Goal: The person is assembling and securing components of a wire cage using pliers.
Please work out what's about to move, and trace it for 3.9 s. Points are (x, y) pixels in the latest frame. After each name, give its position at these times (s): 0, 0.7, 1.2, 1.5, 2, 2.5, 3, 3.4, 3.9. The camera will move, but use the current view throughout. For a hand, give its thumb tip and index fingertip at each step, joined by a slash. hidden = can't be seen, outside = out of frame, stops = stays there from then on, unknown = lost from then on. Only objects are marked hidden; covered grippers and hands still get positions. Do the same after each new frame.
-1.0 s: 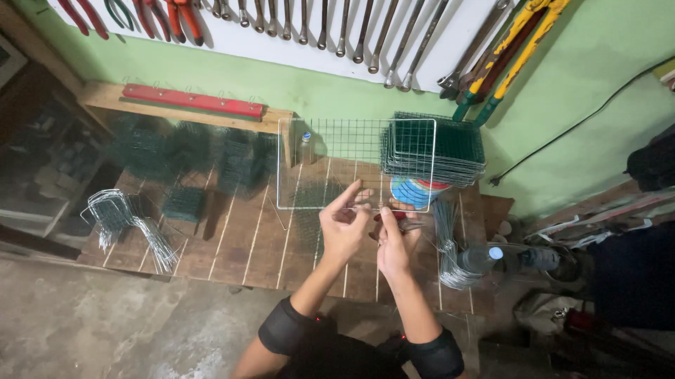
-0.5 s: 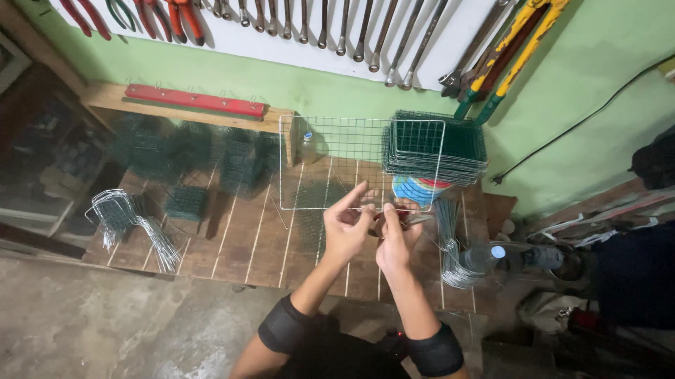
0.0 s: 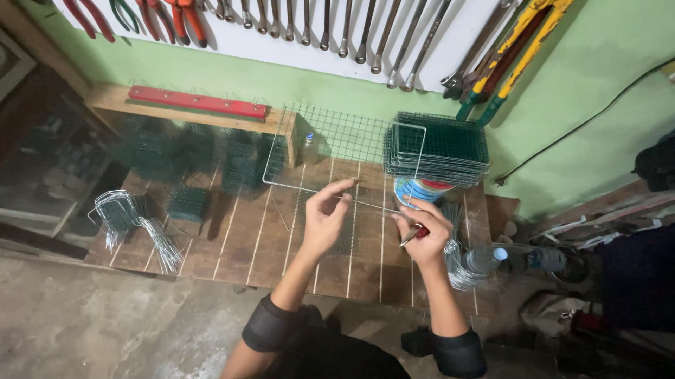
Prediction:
wire mesh panel with silver frame: (344, 160) (336, 156) (327, 156) (333, 151) (334, 154) (347, 150) (343, 151) (344, 156) (361, 148)
small red-handled pliers: (416, 234) (413, 222) (405, 212) (405, 214) (406, 212) (409, 211) (403, 214) (404, 216) (415, 215)
left hand: (348, 198)/(352, 182) (366, 203)/(362, 176) (371, 212)/(358, 171) (368, 207)/(357, 169) (371, 204)/(359, 173) (382, 210)/(368, 171) (374, 211)/(365, 177) (369, 208)/(373, 187) (354, 208)/(331, 169)
right hand: (395, 215)/(403, 206) (389, 222)/(400, 208) (390, 207)/(398, 186) (387, 209)/(392, 200) (385, 209)/(390, 195) (390, 208)/(401, 198) (384, 211)/(394, 201) (384, 213)/(395, 204) (396, 210)/(406, 209)

